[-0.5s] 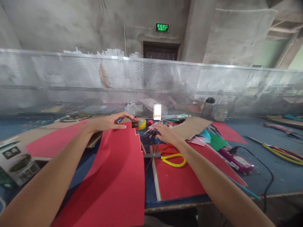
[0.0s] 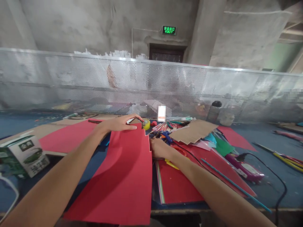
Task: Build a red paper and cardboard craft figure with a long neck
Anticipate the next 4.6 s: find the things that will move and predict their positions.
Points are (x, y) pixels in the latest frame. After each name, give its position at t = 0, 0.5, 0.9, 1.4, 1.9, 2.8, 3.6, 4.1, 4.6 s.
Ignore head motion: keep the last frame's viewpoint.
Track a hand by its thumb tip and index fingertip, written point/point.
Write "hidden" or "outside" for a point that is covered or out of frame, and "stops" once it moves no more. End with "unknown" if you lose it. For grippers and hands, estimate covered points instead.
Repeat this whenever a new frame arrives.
red paper sheet with stepped corner: (122, 175) (129, 176) (133, 178) (134, 178) (133, 179) stops
pink pen: hidden (154, 129) (154, 128) (154, 129) (153, 129) (157, 126) (149, 131) stops
long-necked red cardboard figure: (97, 121) (96, 126) (98, 129) stops
left hand: (137, 128)/(143, 121) (141, 130)/(145, 124) (144, 132)/(148, 126) (144, 132)/(148, 126) (143, 133)/(149, 126) (142, 134)/(148, 126) stops

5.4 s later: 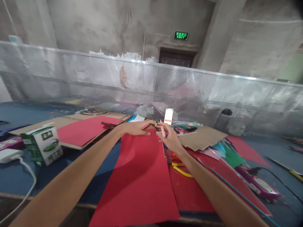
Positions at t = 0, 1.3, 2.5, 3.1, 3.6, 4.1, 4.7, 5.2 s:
red paper sheet with stepped corner: (140, 179) (140, 174) (139, 172) (144, 171) (147, 170) (150, 162) (145, 160) (147, 160)
left hand: (151, 134)/(158, 128) (152, 134)/(160, 124) (148, 135)/(155, 125) (150, 131)/(156, 123) (149, 128)/(155, 120) (150, 125)/(154, 118) (151, 125)/(154, 121) (153, 124)/(155, 121)
right hand: (158, 132)/(157, 125) (154, 137)/(153, 125) (155, 138)/(153, 127) (156, 134)/(157, 124) (156, 134)/(157, 122) (154, 134)/(158, 120) (152, 137)/(156, 119) (154, 135)/(159, 119)

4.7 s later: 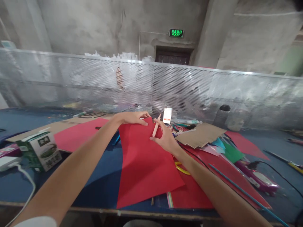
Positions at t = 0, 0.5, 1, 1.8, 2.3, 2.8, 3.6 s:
pink pen: (157, 126) (161, 125) (167, 122) (162, 135) stops
right hand: (151, 137)/(153, 119) (153, 135)/(157, 119) (160, 131)/(164, 117) (155, 134)/(155, 136) stops

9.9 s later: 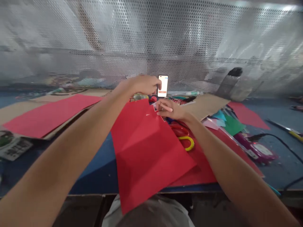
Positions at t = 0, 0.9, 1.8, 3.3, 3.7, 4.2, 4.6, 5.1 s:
red paper sheet with stepped corner: (147, 148) (125, 172) (107, 169) (102, 173) (102, 174) (109, 166) (115, 159) (103, 178)
pink pen: (166, 107) (153, 113) (156, 126) (153, 129) (152, 131) (160, 128) (160, 127) (162, 125)
plastic pack of colored paper: (199, 167) (199, 167) (199, 167) (199, 167) (199, 167) (180, 160) stops
left hand: (153, 88)/(157, 90) (127, 125)/(131, 121) (117, 123)/(117, 123) (113, 127)/(110, 124) (113, 127)/(110, 124) (121, 120)/(121, 119) (123, 117)/(126, 115) (146, 146)/(159, 142)
right hand: (156, 115)/(158, 111) (141, 116)/(142, 121) (153, 133)/(152, 128) (156, 133)/(147, 134) (153, 134)/(149, 136) (158, 135)/(157, 134) (154, 141)/(156, 129) (160, 135)/(157, 128)

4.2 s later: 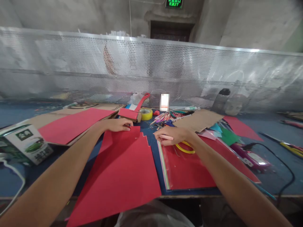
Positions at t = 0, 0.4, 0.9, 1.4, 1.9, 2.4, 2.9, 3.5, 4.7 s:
red paper sheet with stepped corner: (122, 170) (126, 165) (128, 170) stops
pink pen: (166, 137) (165, 137) (166, 135) (164, 134) (163, 135) (164, 134) (165, 130) (165, 128) (161, 131)
left hand: (131, 130)/(130, 130) (132, 128)/(134, 126) (154, 153)/(164, 150) (162, 165)/(171, 151) (175, 174)/(172, 146) (179, 180)/(176, 147) (169, 149)/(164, 134) (157, 140)/(163, 136) (162, 154)/(168, 153)
right hand: (164, 144)/(163, 143) (161, 149)/(161, 139) (165, 144)/(163, 137) (167, 135)/(162, 135) (166, 137)/(162, 137) (167, 135)/(163, 136) (167, 131)/(163, 131) (167, 128)/(164, 129) (162, 133)/(157, 131)

